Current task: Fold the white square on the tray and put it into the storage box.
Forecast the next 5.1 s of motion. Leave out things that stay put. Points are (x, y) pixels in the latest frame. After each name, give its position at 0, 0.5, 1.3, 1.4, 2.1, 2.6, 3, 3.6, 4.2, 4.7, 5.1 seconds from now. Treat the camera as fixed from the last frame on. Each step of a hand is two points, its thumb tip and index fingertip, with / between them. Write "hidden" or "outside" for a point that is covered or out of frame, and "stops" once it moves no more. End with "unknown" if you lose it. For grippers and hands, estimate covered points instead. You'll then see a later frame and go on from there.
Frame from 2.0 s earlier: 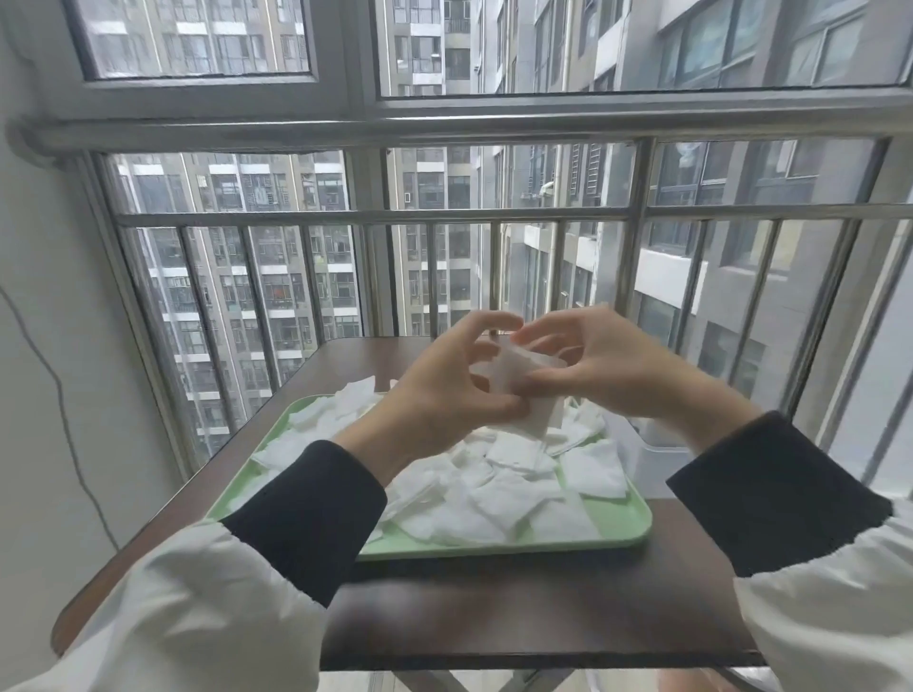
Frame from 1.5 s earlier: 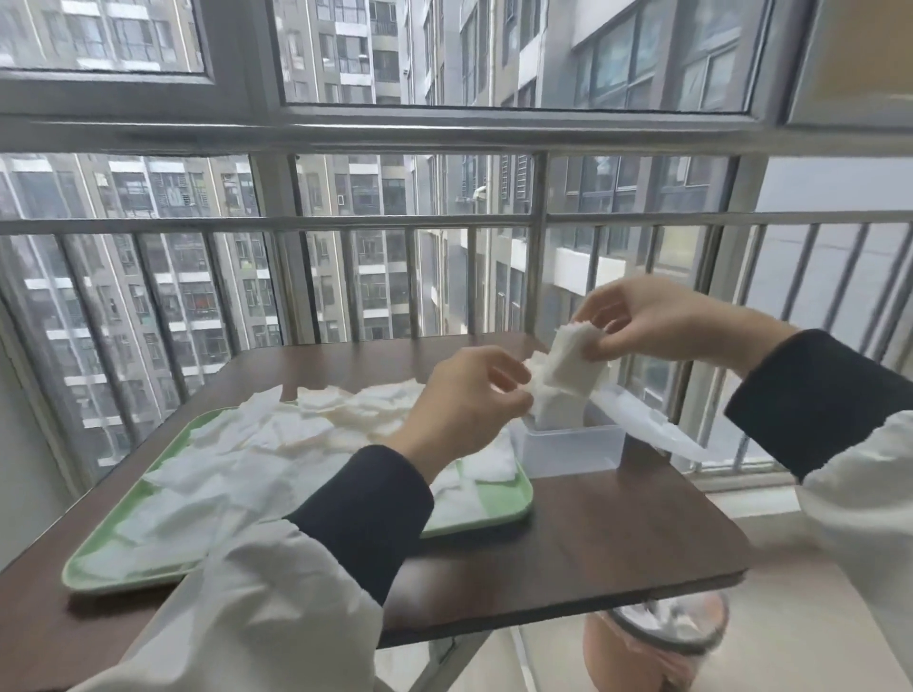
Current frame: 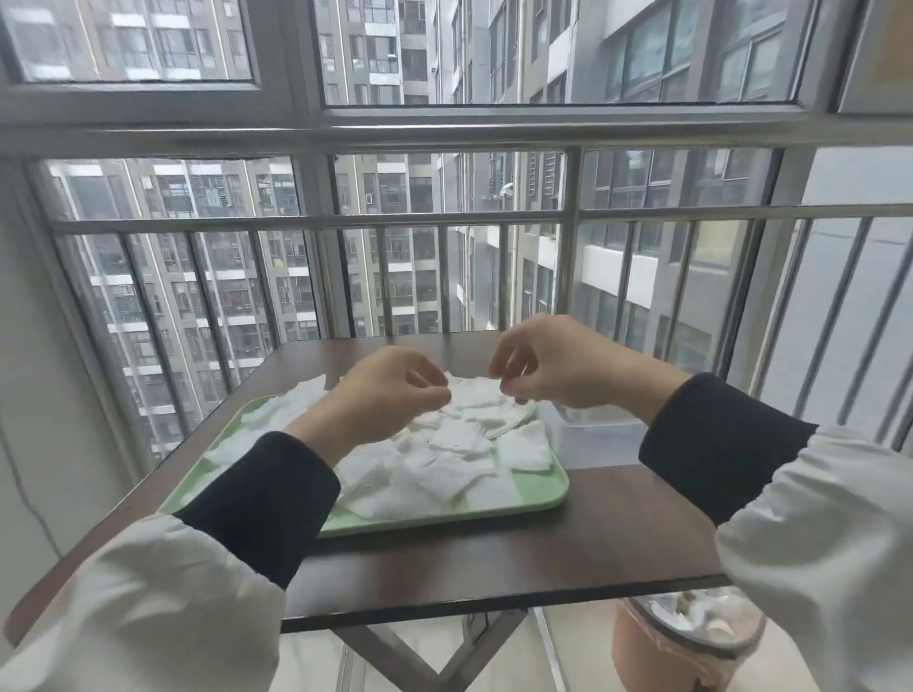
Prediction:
stack of white cotton squares: hidden hidden (446, 359) (450, 360) (422, 377) (421, 384) (426, 393) (424, 394) (419, 392) (415, 396) (425, 392)
white cotton square: (524, 448) (524, 448) (524, 448) (524, 448) (524, 448) (524, 448) (520, 452) (520, 468) (512, 461) (445, 382) (435, 388)
left hand: (451, 392)/(448, 389) (385, 421)/(389, 416) (463, 485)/(453, 439) (460, 458)/(455, 445) (427, 372)/(411, 373) (422, 379)/(403, 361) (429, 386)/(412, 363) (427, 385)/(410, 364) (422, 381)/(402, 361) (428, 380)/(409, 354) (418, 363)/(418, 358)
right hand: (502, 388)/(491, 379) (454, 445)/(466, 437) (458, 359)/(454, 353) (460, 356)/(456, 353) (425, 367)/(419, 372) (476, 399)/(471, 393) (536, 461)/(519, 447) (505, 478)/(479, 438) (495, 434)/(489, 432) (445, 381)/(433, 333) (424, 385)/(435, 343)

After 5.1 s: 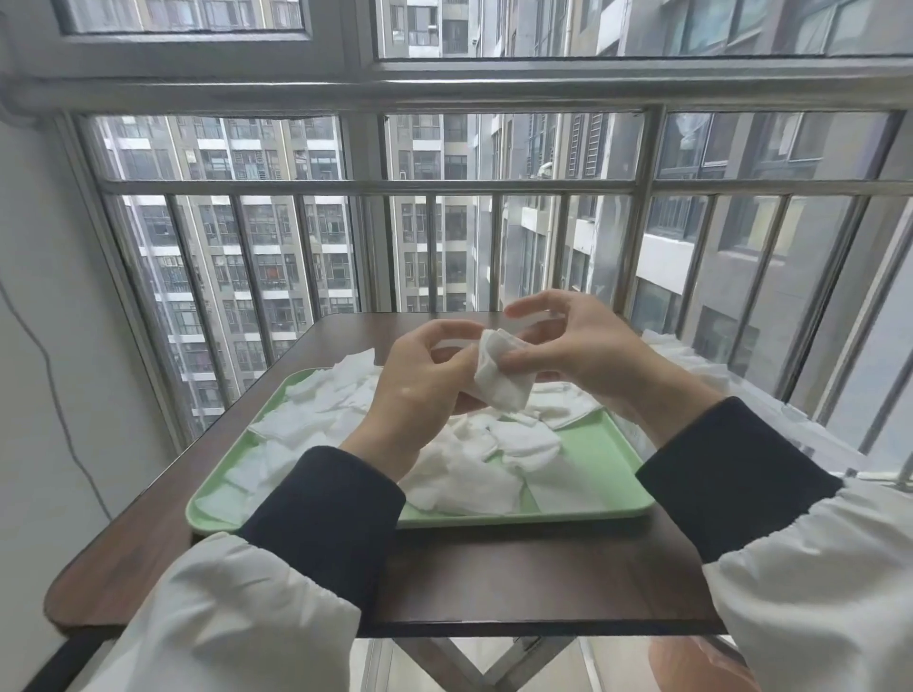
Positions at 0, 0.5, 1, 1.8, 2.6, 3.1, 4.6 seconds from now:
stack of white cotton squares: (494, 374) (475, 357) (474, 361) (466, 352) (475, 357) (470, 362) (474, 364)
white cotton square: (524, 438) (524, 438) (517, 441) (490, 342) hidden hidden hidden
white cotton square: (541, 457) (541, 457) (541, 457) (541, 457) (541, 457) (537, 462) (508, 338)
left hand: (487, 340)/(486, 335) (456, 349)/(451, 327) (454, 354)/(452, 331) (465, 344)/(438, 319) (468, 356)/(445, 326) (457, 362)/(439, 328) (473, 349)/(453, 335)
right hand: (495, 365)/(505, 318) (510, 431)/(512, 417) (519, 446)/(506, 426) (496, 344)/(492, 330) (508, 351)/(527, 347) (539, 460)/(528, 454) (519, 322)/(514, 318)

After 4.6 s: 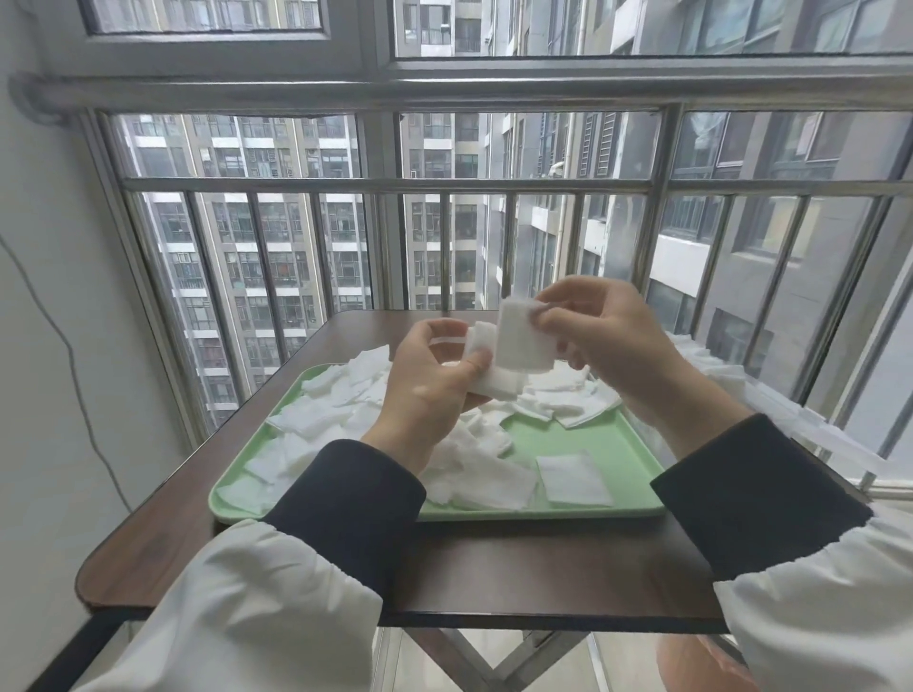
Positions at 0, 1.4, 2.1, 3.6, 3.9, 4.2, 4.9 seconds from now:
stack of white cotton squares: (489, 361) (508, 339) (544, 382) (724, 386) (715, 395) (724, 396) (722, 400)
white cotton square: (573, 479) (574, 480) (608, 378) hidden hidden hidden hidden
left hand: (489, 346)/(469, 332) (497, 330)/(482, 299) (534, 372)/(514, 340) (692, 407)/(665, 362) (692, 411)/(665, 368) (693, 409)/(662, 367) (640, 363)/(629, 346)
right hand: (535, 319)/(531, 316) (565, 484)/(551, 440) (606, 384)/(590, 370) (738, 369)/(711, 357) (720, 382)/(696, 374) (718, 380)/(719, 380) (710, 350)/(701, 358)

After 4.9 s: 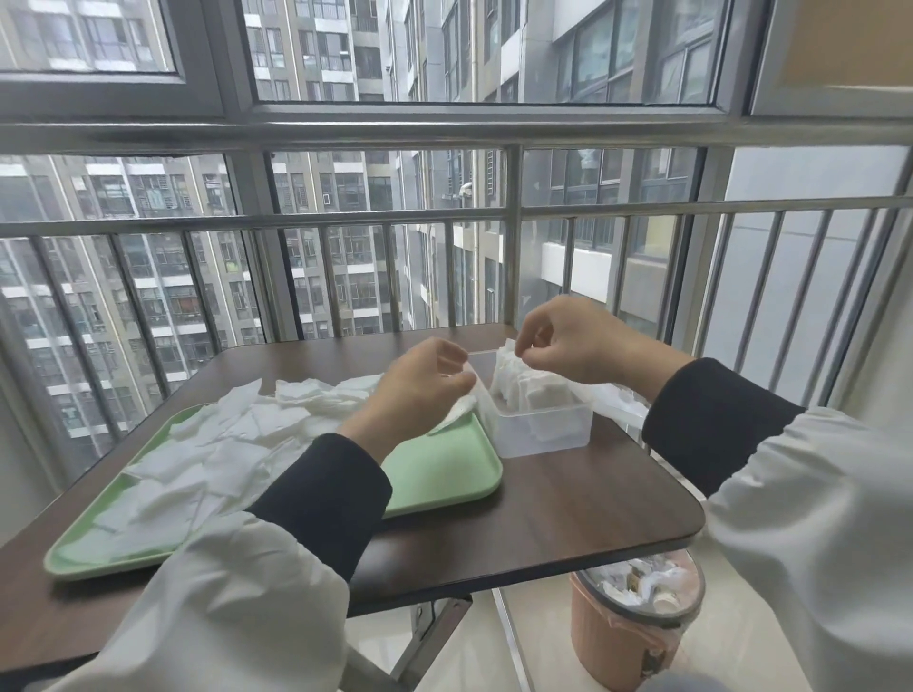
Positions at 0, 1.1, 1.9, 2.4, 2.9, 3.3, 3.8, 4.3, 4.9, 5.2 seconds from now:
stack of white cotton squares: hidden hidden (342, 347) (341, 349) (349, 348) (355, 351) (333, 354) (334, 354) (355, 350) (362, 358)
white cotton square: hidden hidden hidden hidden (298, 387) (306, 353) hidden hidden hidden hidden
white cotton square: hidden hidden hidden hidden hidden hidden hidden hidden (315, 397) (308, 365)
left hand: (472, 371)/(466, 357) (241, 384)/(258, 367) (314, 397)/(318, 384) (323, 400)/(312, 365) (295, 389)/(306, 358) (304, 354)/(314, 320) (331, 356)/(324, 322) (330, 345)/(313, 327) (317, 397)/(311, 402) (311, 343)/(312, 356)
right hand: (523, 354)/(516, 361) (276, 432)/(263, 411) (354, 336)/(350, 343) (354, 337)/(348, 342) (361, 337)/(355, 343) (362, 340)/(362, 339) (333, 344)/(340, 340) (326, 344)/(335, 339) (351, 335)/(356, 332) (363, 342)/(363, 340)

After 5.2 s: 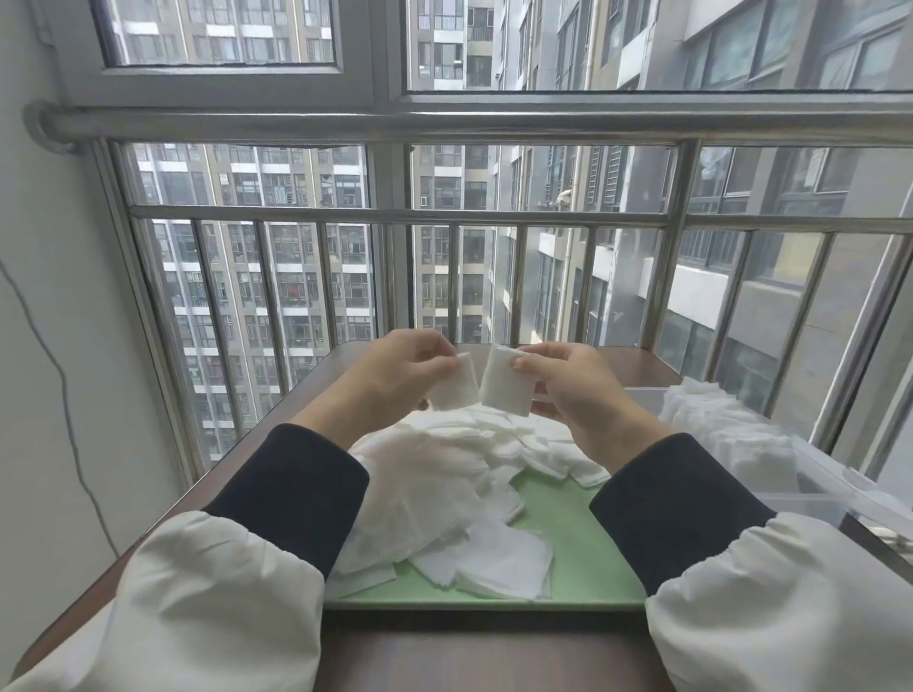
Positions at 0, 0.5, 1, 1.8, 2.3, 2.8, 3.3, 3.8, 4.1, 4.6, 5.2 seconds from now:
stack of white cotton squares: (508, 380) (480, 390) (473, 381) (472, 390) (471, 390) (467, 381) (468, 377) (470, 383) (467, 389) (468, 381) (471, 373)
white cotton square: (452, 382) (470, 390) hidden hidden hidden hidden hidden hidden hidden hidden hidden
white cotton square: hidden hidden hidden (403, 440) (421, 361) hidden hidden hidden hidden hidden hidden
white cotton square: hidden hidden hidden hidden hidden hidden hidden hidden (389, 424) (452, 349) hidden
left hand: (457, 357)/(458, 373) (485, 372)/(475, 368) (484, 352)/(445, 352) (401, 440)/(389, 445) (407, 335)/(409, 338) (476, 379)/(449, 357) (482, 375)/(446, 357) (323, 393)/(340, 391) (372, 421)/(380, 411) (448, 343)/(445, 345) (478, 362)/(477, 365)
right hand: (512, 361)/(512, 359) (479, 372)/(479, 368) (476, 376)/(467, 360) (464, 396)/(468, 376) (478, 392)/(471, 379) (469, 381)/(469, 373) (484, 348)/(464, 367) (477, 382)/(483, 376) (471, 387)/(476, 380) (478, 372)/(481, 366) (474, 364)/(467, 362)

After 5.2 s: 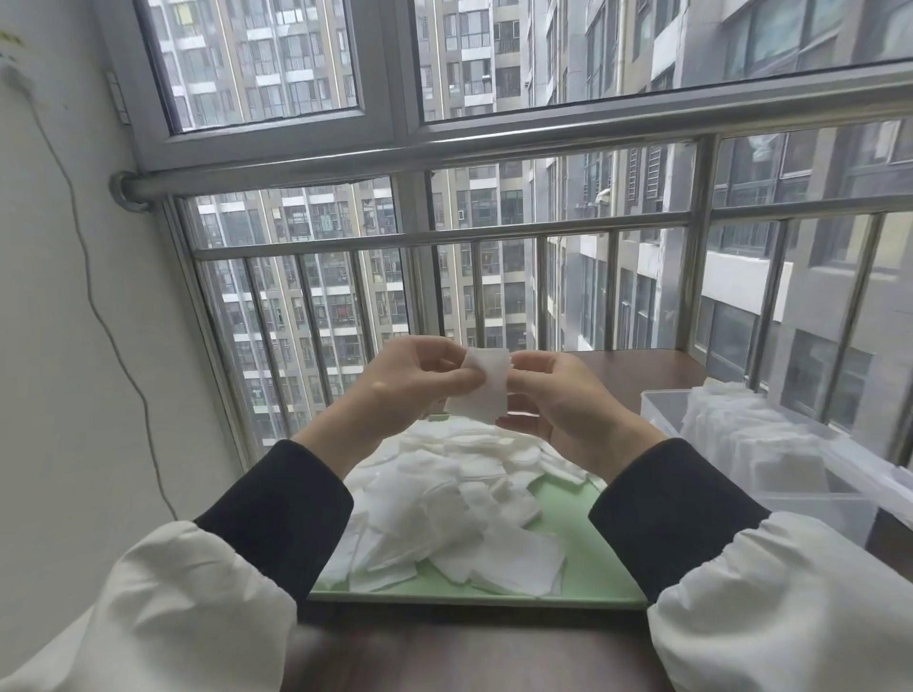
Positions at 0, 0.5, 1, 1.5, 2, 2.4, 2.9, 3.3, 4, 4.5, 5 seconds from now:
stack of white cotton squares: (481, 384) (473, 395) (477, 395) (536, 384) (531, 390) (541, 384) (524, 395) (508, 399) (501, 395) (681, 413) (810, 418)
white cotton square: hidden hidden hidden hidden (463, 446) (465, 402) (484, 394) hidden hidden hidden hidden
left hand: (485, 374)/(483, 376) (484, 387)/(471, 381) (455, 349)/(445, 352) (473, 434)/(479, 429) (477, 435)/(473, 440) (456, 382)/(457, 393) (459, 380)/(487, 396) (501, 384)/(492, 383) (506, 384)/(475, 373) (669, 415)/(635, 382) (753, 466)/(766, 463)
right hand: (484, 376)/(479, 373) (485, 354)/(469, 380) (479, 387)/(476, 381) (536, 368)/(538, 369) (530, 376)/(534, 381) (548, 368)/(545, 371) (511, 389)/(519, 386) (512, 394)/(517, 387) (518, 365)/(500, 380) (675, 393)/(650, 394) (841, 420)/(818, 394)

